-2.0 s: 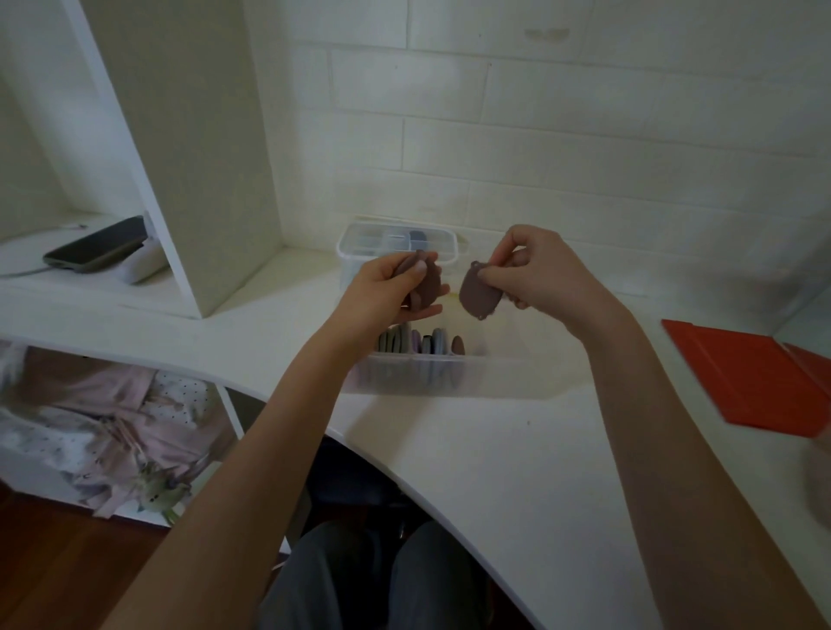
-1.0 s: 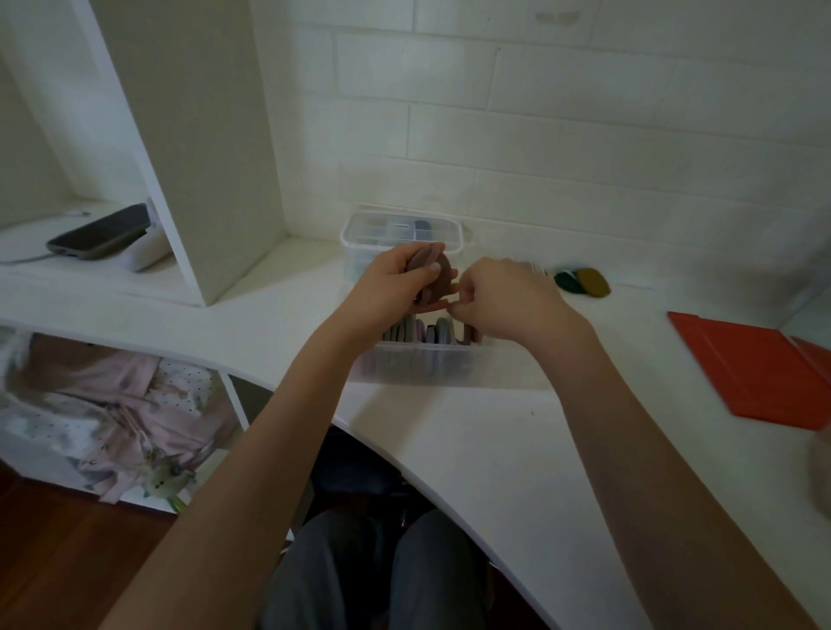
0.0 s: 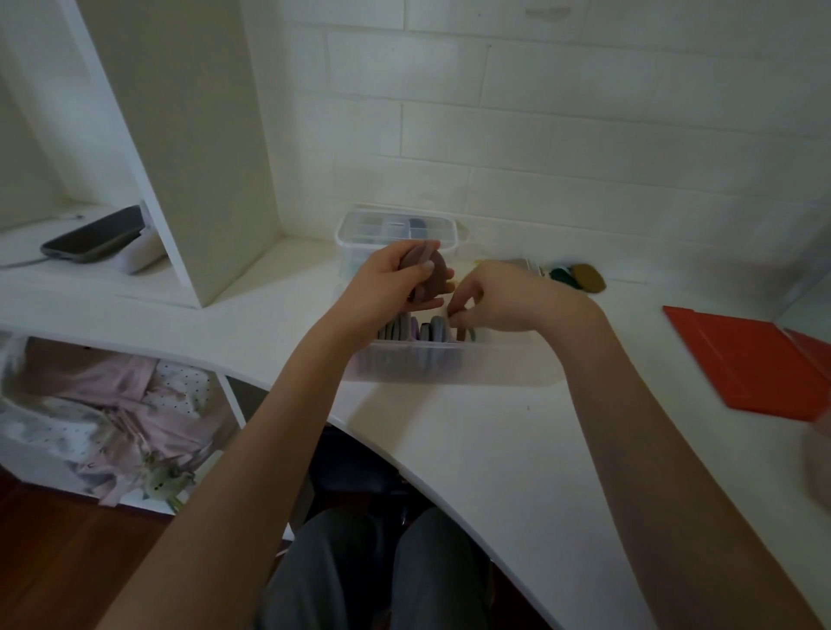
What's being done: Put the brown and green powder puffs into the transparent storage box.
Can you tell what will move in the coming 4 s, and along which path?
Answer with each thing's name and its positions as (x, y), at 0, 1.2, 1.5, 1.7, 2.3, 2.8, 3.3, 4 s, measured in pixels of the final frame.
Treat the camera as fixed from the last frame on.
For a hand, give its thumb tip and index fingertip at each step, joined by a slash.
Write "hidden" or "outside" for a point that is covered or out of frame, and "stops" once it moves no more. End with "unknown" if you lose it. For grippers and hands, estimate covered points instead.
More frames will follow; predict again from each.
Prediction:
brown powder puff: (462, 334) (448, 322) stops
stack of brown powder puffs: (426, 271) (434, 276) (437, 272) (442, 276) (471, 325) (462, 320) stops
left hand: (428, 263)/(441, 244) (434, 270)/(448, 262) (433, 272)/(440, 263) (452, 274)/(447, 264) (450, 295)/(454, 297) (442, 297)/(462, 296) (452, 302)/(461, 307) (458, 279)/(457, 279)
right hand: (448, 322)/(444, 318) (461, 310)/(457, 305) (445, 262)/(454, 256) (446, 266)/(459, 262) (458, 307)/(466, 296) (449, 306)/(463, 304) (458, 314)/(467, 314) (524, 248)/(509, 244)

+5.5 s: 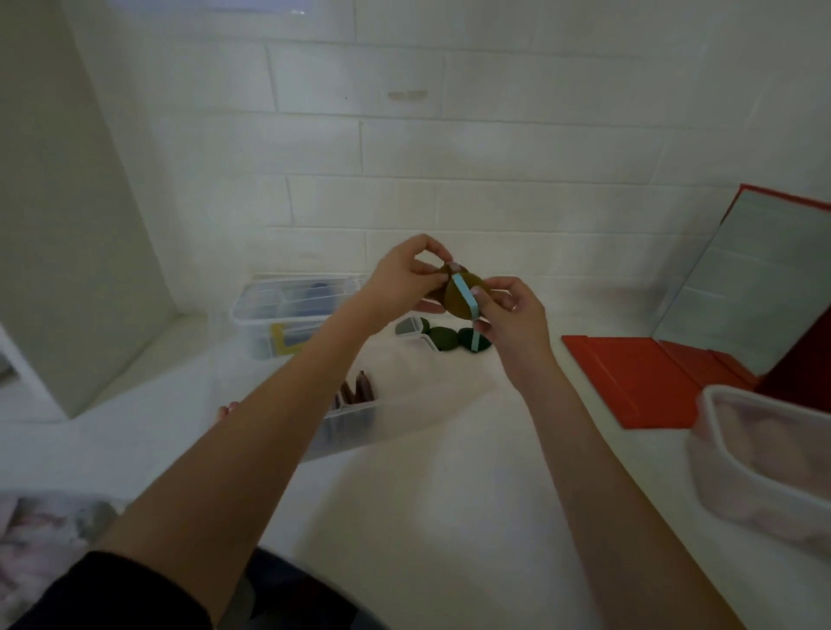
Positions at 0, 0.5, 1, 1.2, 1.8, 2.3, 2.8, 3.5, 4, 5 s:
mustard puff with blue ribbon: (465, 295) (392, 304) (386, 329) (397, 343) (387, 382) stops
mustard puff with pink ribbon: (441, 286) (371, 301) (354, 328) (348, 328) (373, 336) (384, 351) (388, 379) (400, 378) stops
dark green powder puff: (473, 340) (473, 340) (473, 340) (473, 340) (473, 340) (473, 340) (473, 340) (473, 340) (447, 323) (402, 335)
olive green powder puff: (443, 338) (443, 338) (443, 338) (443, 338) (443, 338) (443, 338) (443, 338) (443, 338) (421, 334) (359, 325)
olive green powder puff: (421, 326) hidden hidden hidden hidden hidden hidden hidden hidden (351, 314)
left hand: (448, 273)/(450, 263) (385, 299)/(380, 277) (360, 301)/(366, 303) (342, 294)/(343, 302) (371, 320)/(369, 313) (375, 324)/(385, 324) (366, 351)/(387, 360) (448, 298)/(445, 296) (423, 323)/(422, 319) (367, 293)/(370, 305)
right hand: (473, 286)/(482, 283) (408, 291)/(406, 285) (390, 318)/(401, 307) (392, 326)/(400, 315) (377, 336)/(387, 359) (377, 325)/(399, 336) (374, 368)/(397, 374) (438, 340)/(443, 315) (425, 338)/(433, 326) (377, 291)/(399, 298)

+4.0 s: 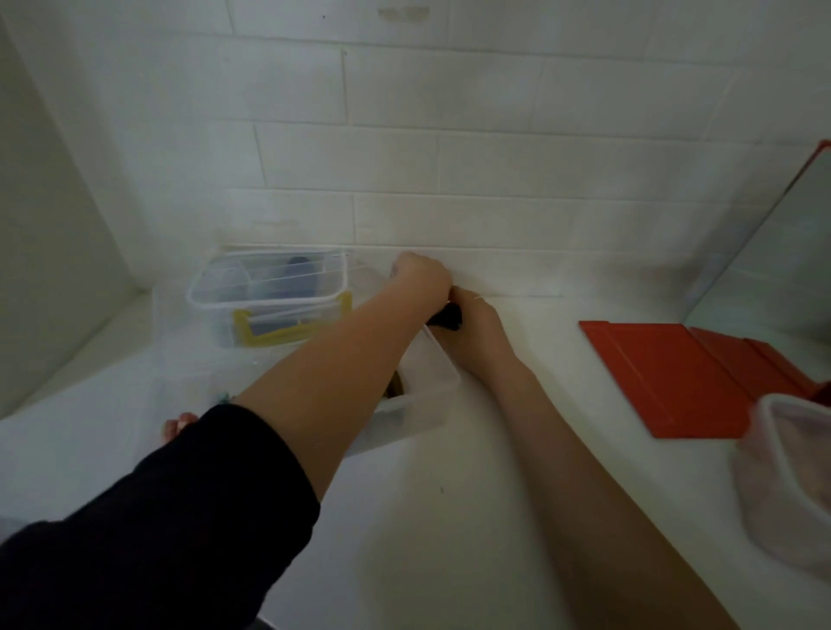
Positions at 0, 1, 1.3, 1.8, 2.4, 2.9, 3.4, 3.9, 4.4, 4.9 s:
dark green powder puff: (449, 316) (388, 340) (414, 336) (406, 363) (403, 387) stops
olive green powder puff: (415, 319) (341, 315) (349, 331) (356, 323) (382, 313) (424, 326) (429, 350) (424, 355) (419, 359) (414, 362)
olive green powder puff: hidden (333, 299) (340, 311) (342, 308) (361, 304) (402, 318) (395, 311) (381, 295) (385, 300) (390, 307)
left hand: (421, 305)/(420, 300) (350, 275)/(356, 289) (366, 300)/(365, 303) (358, 313)/(359, 298) (378, 302)/(387, 302) (418, 315)/(423, 318) (408, 298)/(409, 321) (393, 283)/(393, 294) (401, 288)/(393, 307) (402, 296)/(395, 311)
right hand: (422, 324)/(432, 310) (361, 274)/(390, 282) (403, 307)/(396, 301) (405, 334)/(415, 321) (395, 335)/(402, 361) (423, 307)/(444, 298) (420, 330)/(425, 323) (408, 350)/(409, 355) (414, 358)/(417, 359) (415, 356)/(411, 351)

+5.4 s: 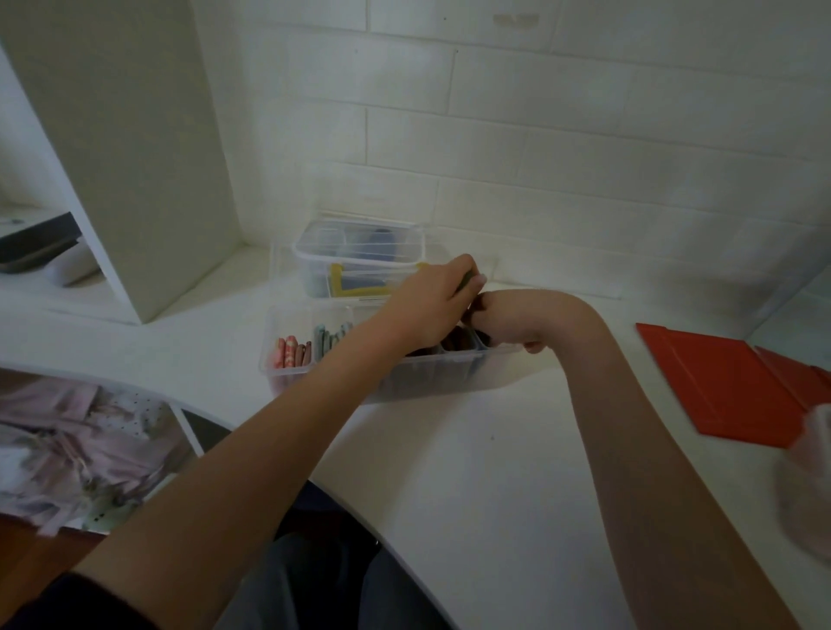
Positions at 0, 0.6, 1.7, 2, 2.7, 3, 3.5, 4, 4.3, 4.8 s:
olive green powder puff: (469, 286) (474, 296) (486, 326) (483, 332) (487, 336) (490, 332) (490, 332) hidden hidden hidden
left hand: (481, 274)/(472, 288) (468, 278)/(474, 295) (480, 313)/(471, 321) (473, 313)/(481, 306) (458, 313)/(479, 324) (388, 239)/(413, 239) (233, 253)/(306, 259) (327, 308)/(331, 298) (295, 288)/(308, 295) (346, 386)/(302, 305)
right hand: (473, 313)/(476, 333) (483, 293)/(474, 311) (487, 328)/(495, 325) (479, 335)/(487, 331) (515, 312)/(481, 329) (504, 265)/(487, 266) (510, 247)/(480, 255) (461, 297)/(474, 296) (468, 303)/(471, 293) (465, 368)/(491, 314)

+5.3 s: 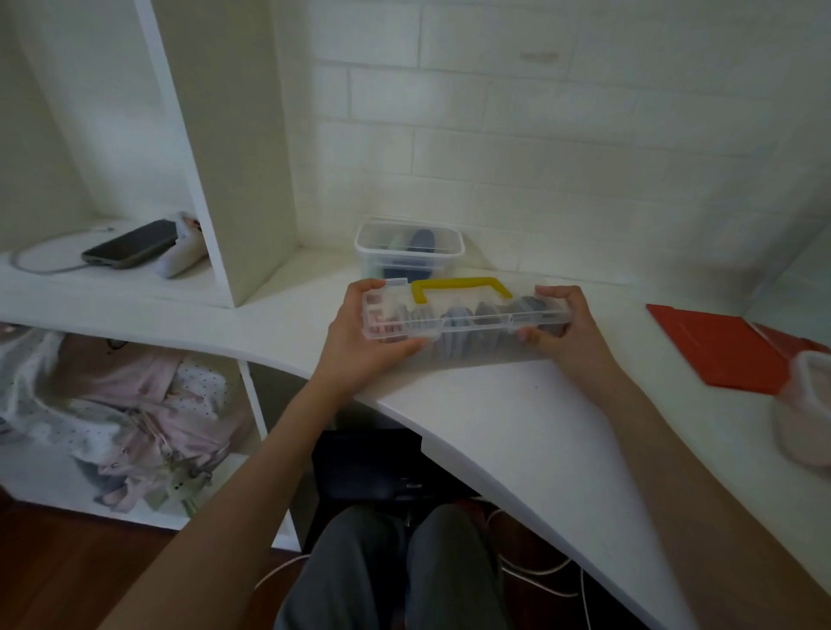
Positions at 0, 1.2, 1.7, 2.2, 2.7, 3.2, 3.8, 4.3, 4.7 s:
transparent storage box with yellow handle: (460, 322) (505, 312) (591, 325) (610, 332) stops
clear container of pink sponges: (805, 409) (805, 409) (805, 409) outside outside outside (433, 214) (410, 209) (355, 204)
clear container of blue puffs: (409, 252) (409, 252) (409, 252) (409, 252) (409, 252) (409, 252) (409, 252) (409, 252) (358, 257)
left hand: (426, 336)/(386, 283) (465, 320)/(437, 260) (558, 325)/(516, 270) (624, 336)/(570, 272) outside/(827, 349) outside/(792, 332) (394, 204)/(373, 209) (372, 196)/(365, 207) (314, 221)/(307, 220)
right hand: (516, 332)/(536, 296) (594, 301)/(592, 296) (724, 335)/(733, 308) outside outside outside (481, 215)/(513, 207) (442, 208)/(470, 202) (375, 204)/(410, 195)

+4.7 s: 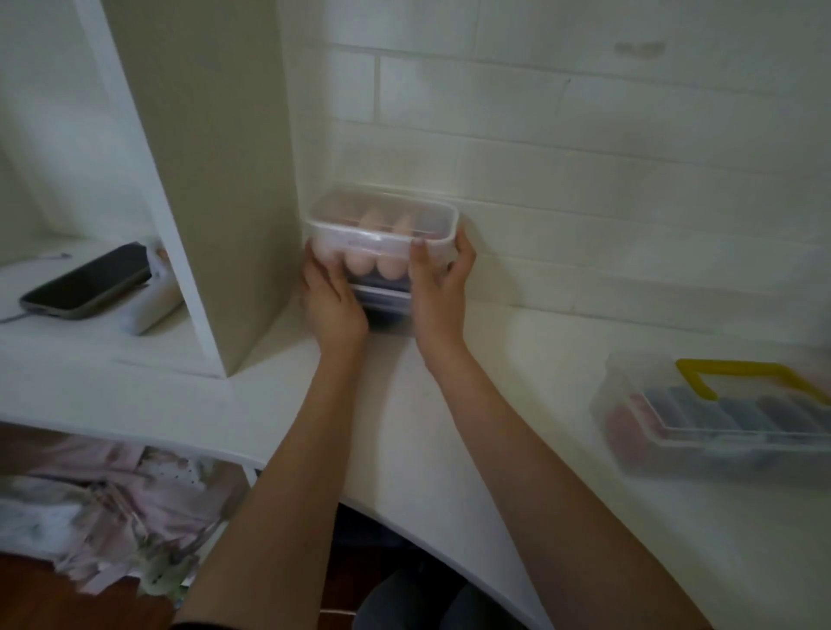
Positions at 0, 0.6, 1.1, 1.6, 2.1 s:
transparent storage box with yellow handle: (734, 418) (734, 418) (734, 418) (743, 418) (562, 343)
clear container of pink sponges: (383, 235) (347, 228) (346, 234) (354, 235) (354, 235)
clear container of blue puffs: (386, 304) (349, 290) (353, 293) (351, 303) (351, 303)
left hand: (330, 256)/(318, 251) (314, 275)/(279, 279) (344, 289)/(324, 269) (742, 411)/(665, 348) (518, 346)/(508, 303)
right hand: (413, 241)/(455, 225) (381, 229)/(420, 219) (418, 254)/(450, 236) (824, 354)/outside (616, 365)/(634, 337)

